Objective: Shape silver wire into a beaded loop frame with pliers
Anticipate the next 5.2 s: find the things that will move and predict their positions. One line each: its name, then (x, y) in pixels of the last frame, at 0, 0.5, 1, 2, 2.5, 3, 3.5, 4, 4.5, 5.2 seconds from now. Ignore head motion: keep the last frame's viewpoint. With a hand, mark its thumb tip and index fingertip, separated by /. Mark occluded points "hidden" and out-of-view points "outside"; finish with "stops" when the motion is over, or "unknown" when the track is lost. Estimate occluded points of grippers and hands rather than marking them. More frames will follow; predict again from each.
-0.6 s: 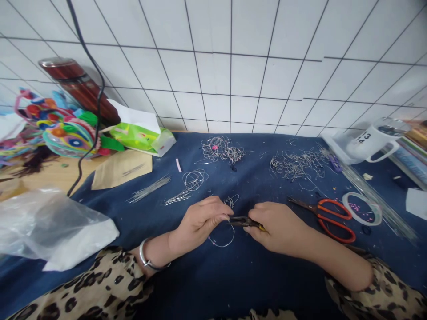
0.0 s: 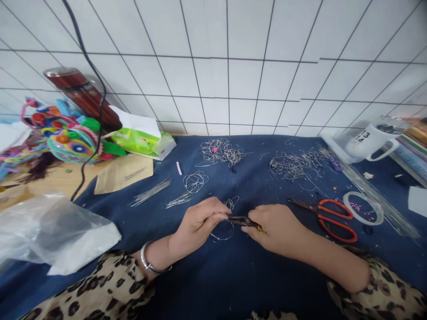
yellow-handled pliers: (248, 221) (248, 219) (249, 216) (249, 211) (249, 213) (247, 215) stops
beaded silver wire loop: (222, 228) (221, 230) (225, 229) (227, 226) (229, 230) stops
left hand: (224, 215)/(232, 214) (224, 212)/(229, 212) (225, 210)/(230, 208) (228, 211)/(231, 214) (228, 216)/(234, 219) (226, 222)/(232, 225) (224, 222)/(230, 225) (225, 220)/(230, 224) stops
right hand: (247, 227)/(256, 228) (247, 224)/(257, 225) (246, 221)/(257, 223) (247, 215)/(257, 217) (252, 215)/(258, 215) (254, 215)/(259, 216) (252, 217)/(258, 217) (250, 217)/(257, 217) (246, 220)/(257, 221) (253, 217)/(258, 218)

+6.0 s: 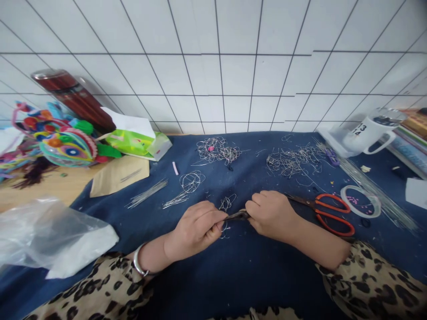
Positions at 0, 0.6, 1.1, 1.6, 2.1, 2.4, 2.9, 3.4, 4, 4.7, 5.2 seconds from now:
yellow-handled pliers: (244, 213) (247, 212) (246, 212) (246, 207) (239, 217) (245, 211) (248, 207) (243, 214) (239, 219) (239, 224) (245, 213)
beaded silver wire loop: (223, 228) (219, 227) (222, 225) (226, 231) (228, 237) (227, 232) (225, 227) (224, 232) (219, 236) (216, 242) (220, 235)
left hand: (220, 221)/(228, 218) (217, 221)/(225, 217) (220, 219)/(227, 216) (224, 219)/(228, 221) (225, 224)/(230, 228) (230, 219)/(235, 220) (226, 213)/(228, 216) (227, 216)/(227, 221) (227, 221)/(225, 221) (228, 227)/(225, 229) (226, 221)/(226, 222)
right hand: (249, 211)/(256, 213) (249, 208)/(262, 211) (249, 208)/(260, 211) (249, 207)/(255, 208) (233, 223)/(233, 223) (236, 216)/(238, 218) (242, 214)/(248, 215) (248, 215)/(252, 215) (244, 219)/(249, 217) (242, 220)/(249, 220) (245, 214)/(251, 214)

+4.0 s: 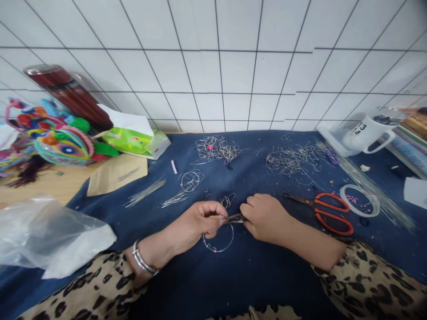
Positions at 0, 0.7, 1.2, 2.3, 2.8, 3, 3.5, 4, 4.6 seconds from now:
yellow-handled pliers: (239, 218) (239, 223) (244, 212) (243, 214) (244, 211) stops
beaded silver wire loop: (219, 236) (216, 242) (219, 234) (219, 230) (222, 222) (222, 222) (221, 225) (220, 223) (219, 221)
left hand: (226, 221)/(224, 220) (227, 226)/(224, 228) (225, 220)/(226, 222) (223, 217)/(225, 221) (224, 210)/(224, 213) (225, 211)/(224, 214) (225, 212)/(225, 215) (226, 214)/(225, 213) (225, 213)/(223, 210)
right hand: (244, 218)/(248, 217) (241, 220)/(249, 220) (244, 214)/(251, 213) (245, 214)/(251, 214) (250, 210)/(254, 212) (250, 210)/(255, 211) (253, 208)/(256, 212) stops

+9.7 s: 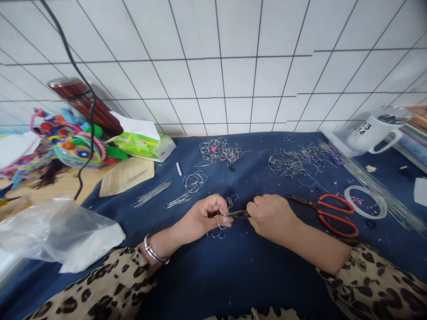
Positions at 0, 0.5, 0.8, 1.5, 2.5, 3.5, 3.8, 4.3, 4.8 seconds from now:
yellow-handled pliers: (245, 213) (250, 201) (250, 196) (268, 192) stops
beaded silver wire loop: (220, 226) (217, 226) (218, 231) (213, 222) (206, 211) (210, 222) (219, 209) (215, 206) (216, 213)
left hand: (230, 220)/(226, 214) (229, 212)/(227, 205) (229, 216)/(227, 210) (208, 218)/(210, 206) (199, 200)/(202, 195) (207, 209)/(207, 207) (201, 202)/(205, 199) (206, 205)/(208, 206) (206, 206)/(210, 205)
right hand: (250, 213)/(256, 215) (246, 207)/(257, 203) (247, 207)/(253, 198) (216, 201)/(219, 205) (218, 199)/(218, 202) (212, 211)/(215, 211) (218, 201)/(220, 204) (222, 196)/(226, 201) (220, 199)/(225, 207)

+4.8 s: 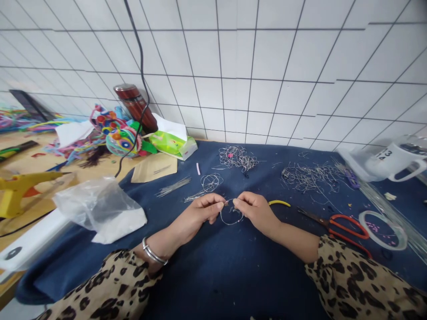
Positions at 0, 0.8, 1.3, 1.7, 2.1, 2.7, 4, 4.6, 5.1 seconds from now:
beaded silver wire loop: (232, 212) (230, 214) (232, 212) (233, 209) (233, 211) (234, 204) (232, 199) (226, 195) (226, 194)
left hand: (224, 205)/(227, 204) (225, 206)/(224, 206) (226, 212)/(225, 214) (224, 215)/(225, 213) (223, 205)/(226, 206) (228, 213)/(229, 203) (226, 207)/(225, 209) (220, 200)/(217, 203) (220, 200)/(217, 201)
right hand: (237, 201)/(240, 209) (235, 203)/(239, 211) (238, 199)/(240, 207) (239, 197)/(242, 205) (238, 199)/(239, 207) (242, 194)/(244, 202) (242, 193)/(242, 201) (238, 198)/(235, 190) (236, 201)/(239, 191)

